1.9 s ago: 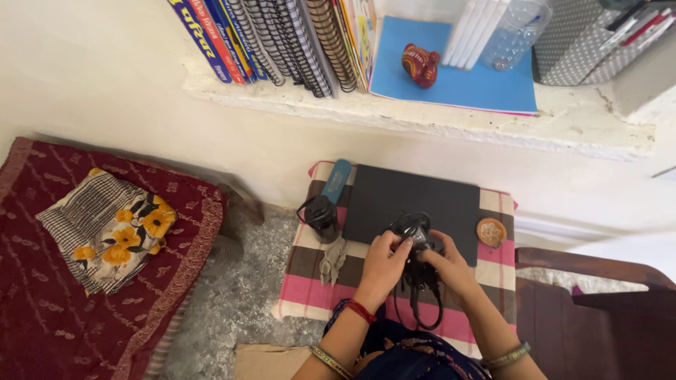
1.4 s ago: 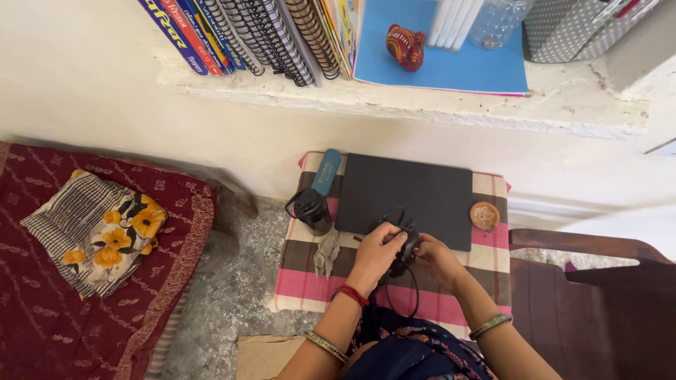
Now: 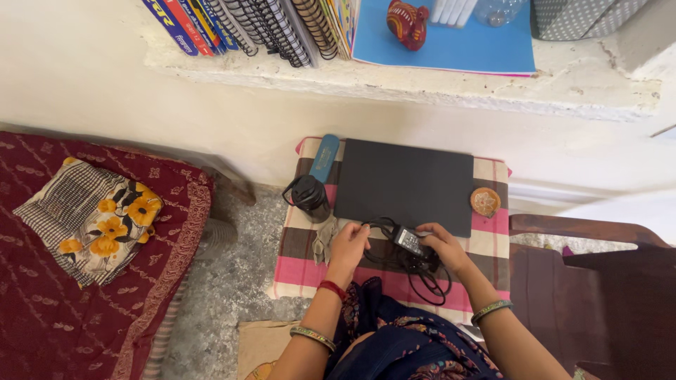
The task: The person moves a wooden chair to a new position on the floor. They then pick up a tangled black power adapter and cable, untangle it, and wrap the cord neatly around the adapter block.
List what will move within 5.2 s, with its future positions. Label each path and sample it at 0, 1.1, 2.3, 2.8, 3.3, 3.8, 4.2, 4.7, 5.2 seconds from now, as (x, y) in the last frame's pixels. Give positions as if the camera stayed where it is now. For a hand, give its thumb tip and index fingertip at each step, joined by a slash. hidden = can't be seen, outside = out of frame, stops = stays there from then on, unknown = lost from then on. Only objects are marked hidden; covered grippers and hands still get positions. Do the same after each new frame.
black power adapter with cable: (412, 247) (409, 235) (416, 228) (421, 228) (410, 236) (404, 238) (404, 235) (406, 248) (400, 260)
left hand: (367, 227)/(367, 234) (354, 225)/(355, 223) (398, 228)/(394, 220) (404, 259)/(402, 218) (383, 266)/(389, 238) (386, 259)/(386, 228) (375, 257)/(386, 235) (380, 265)/(389, 247) (395, 277)/(398, 243)
right hand: (423, 240)/(417, 230) (431, 234)/(417, 235) (426, 236)/(406, 234) (414, 249)/(403, 228) (422, 251)/(418, 266) (420, 260)/(409, 270) (392, 265)/(396, 240) (426, 279)/(437, 254) (412, 273)/(424, 270)

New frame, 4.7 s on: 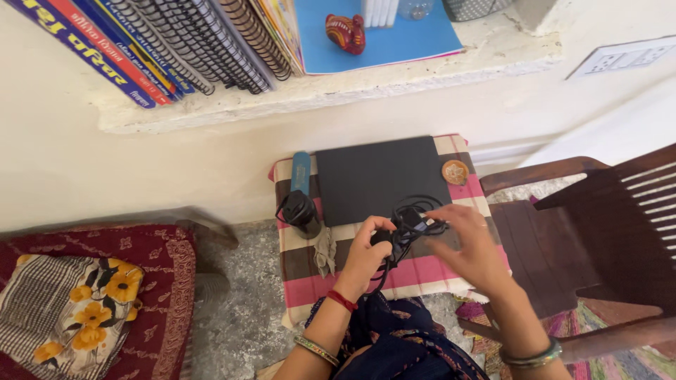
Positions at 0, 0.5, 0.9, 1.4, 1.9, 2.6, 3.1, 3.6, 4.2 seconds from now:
black power adapter with cable: (408, 224) (407, 235) (407, 241) (408, 255) (401, 259) (393, 253) (403, 242) (409, 235) (401, 222)
left hand: (389, 248)/(392, 229) (407, 252)/(400, 220) (403, 246)/(388, 222) (388, 242)/(389, 225) (385, 245)/(375, 230) (378, 231)/(380, 219) (378, 212)/(380, 205) (385, 206)/(386, 206) (384, 207)/(377, 221)
right hand: (435, 244)/(437, 218) (420, 243)/(430, 237) (426, 242)/(432, 232) (425, 243)/(423, 233) (399, 245)/(411, 242) (393, 237)/(395, 224) (401, 220)/(394, 204) (418, 221)/(410, 210) (481, 198)/(478, 195)

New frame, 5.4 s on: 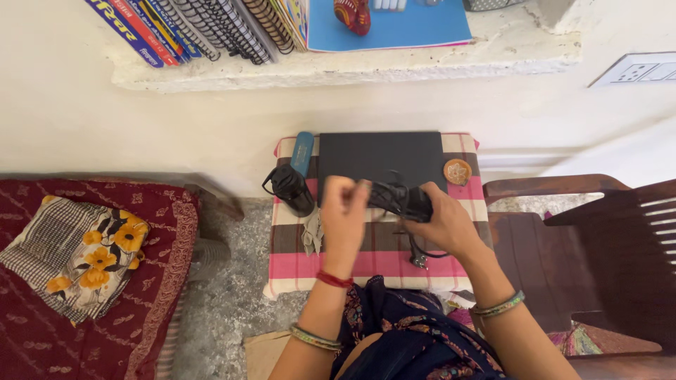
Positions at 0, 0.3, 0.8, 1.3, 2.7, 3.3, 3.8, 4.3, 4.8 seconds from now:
black power adapter with cable: (406, 202) (419, 202) (427, 196) (420, 194) (380, 192) (412, 204) (442, 204) (453, 203) (441, 198)
left hand: (366, 181)/(355, 190) (323, 177)/(321, 183) (368, 198)/(367, 200) (411, 209)/(404, 199) (347, 181)/(349, 189) (389, 194)/(386, 187) (364, 190)/(363, 184) (366, 199)/(368, 185) (396, 208)/(380, 191)
right hand: (404, 224)/(423, 198) (414, 225)/(427, 200) (416, 215)/(425, 191) (405, 209)/(415, 179) (420, 229)/(417, 223) (417, 227)/(416, 208) (456, 221)/(446, 202) (478, 212)/(466, 194) (462, 205)/(455, 192)

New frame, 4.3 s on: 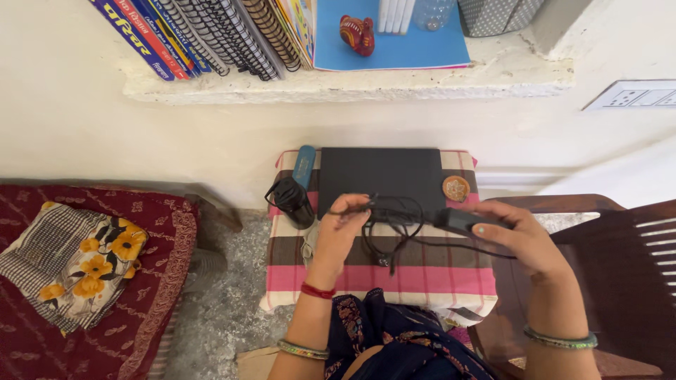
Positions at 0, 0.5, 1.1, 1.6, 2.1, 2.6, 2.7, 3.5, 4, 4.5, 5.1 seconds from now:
black power adapter with cable: (452, 222) (440, 216) (515, 202) (508, 204) (478, 213) (501, 183) (520, 165) (549, 134) (413, 170) (347, 142) (338, 136)
left hand: (366, 215)/(369, 200) (396, 224)/(381, 207) (322, 196)/(315, 195) (372, 223)/(362, 206) (380, 171)/(399, 183) (408, 218)/(430, 182) (435, 223)/(450, 193) (376, 213)/(366, 150) (404, 201)/(407, 157) (341, 157)/(356, 146) (341, 145)/(365, 144)
right hand: (475, 231)/(465, 213) (460, 223)/(453, 211) (554, 199)/(516, 191) (550, 192)/(497, 198) (483, 231)/(466, 205) (501, 210)/(498, 171) (514, 195)/(507, 152) (536, 169)/(549, 116) (414, 193)/(424, 112) (369, 202)/(377, 159) (352, 233)/(354, 208)

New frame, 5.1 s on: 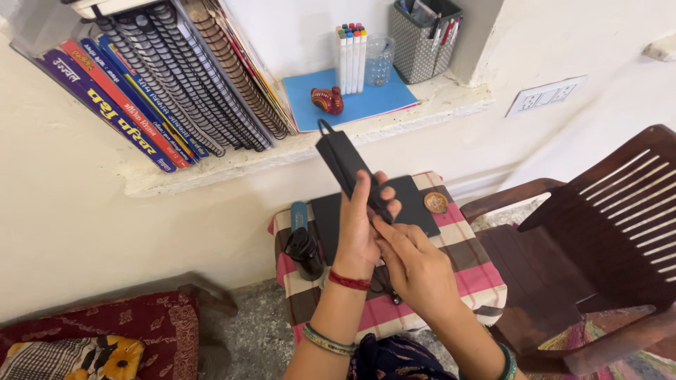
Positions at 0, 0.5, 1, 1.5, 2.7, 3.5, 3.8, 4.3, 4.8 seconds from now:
black power adapter with cable: (348, 169) (341, 91) (394, 116) (400, 242) (387, 233) (379, 217) (380, 212) (348, 192) (342, 184)
left hand: (351, 175)/(367, 172) (330, 105)/(371, 77) (397, 143)/(431, 121) (392, 277)/(380, 254) (398, 258)/(361, 206) (395, 229)/(368, 212) (405, 227)/(383, 202) (361, 203)/(354, 185) (348, 198)/(355, 161)
right hand: (383, 244)/(380, 222) (410, 274)/(407, 267) (417, 255)/(404, 243) (441, 227)/(442, 218) (402, 217)/(390, 206) (443, 200)/(437, 188) (415, 223)/(413, 207) (387, 257)/(382, 227) (441, 241)/(437, 226)

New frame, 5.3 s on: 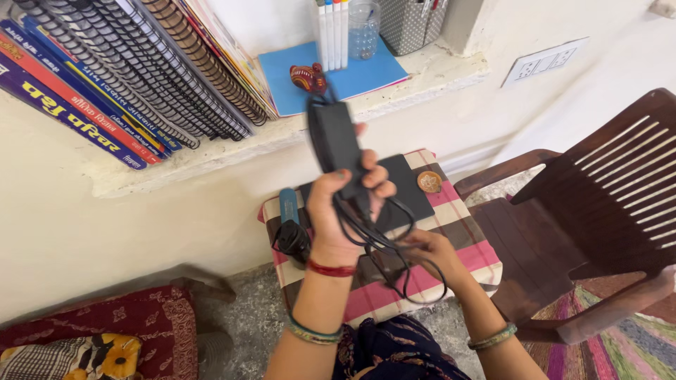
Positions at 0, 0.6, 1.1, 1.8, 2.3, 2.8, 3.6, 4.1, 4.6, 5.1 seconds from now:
black power adapter with cable: (340, 153) (333, 159) (347, 161) (349, 177) (332, 172) (344, 174) (348, 187) (342, 187) (318, 197) (336, 197)
left hand: (342, 176)/(360, 130) (349, 168)/(340, 154) (367, 172)/(355, 158) (362, 179)/(360, 178) (352, 180)/(343, 169) (377, 185)/(352, 164) (383, 190)/(356, 171) (375, 190)/(353, 174) (358, 196)/(327, 179) (376, 199)/(338, 186)
right hand: (403, 250)/(397, 245) (410, 260)/(412, 244) (453, 238)/(438, 223) (416, 232)/(414, 208) (432, 213)/(423, 208) (425, 219)/(417, 213) (415, 237)/(403, 223) (421, 230)/(410, 223) (426, 216)/(420, 215) (412, 263)/(411, 250)

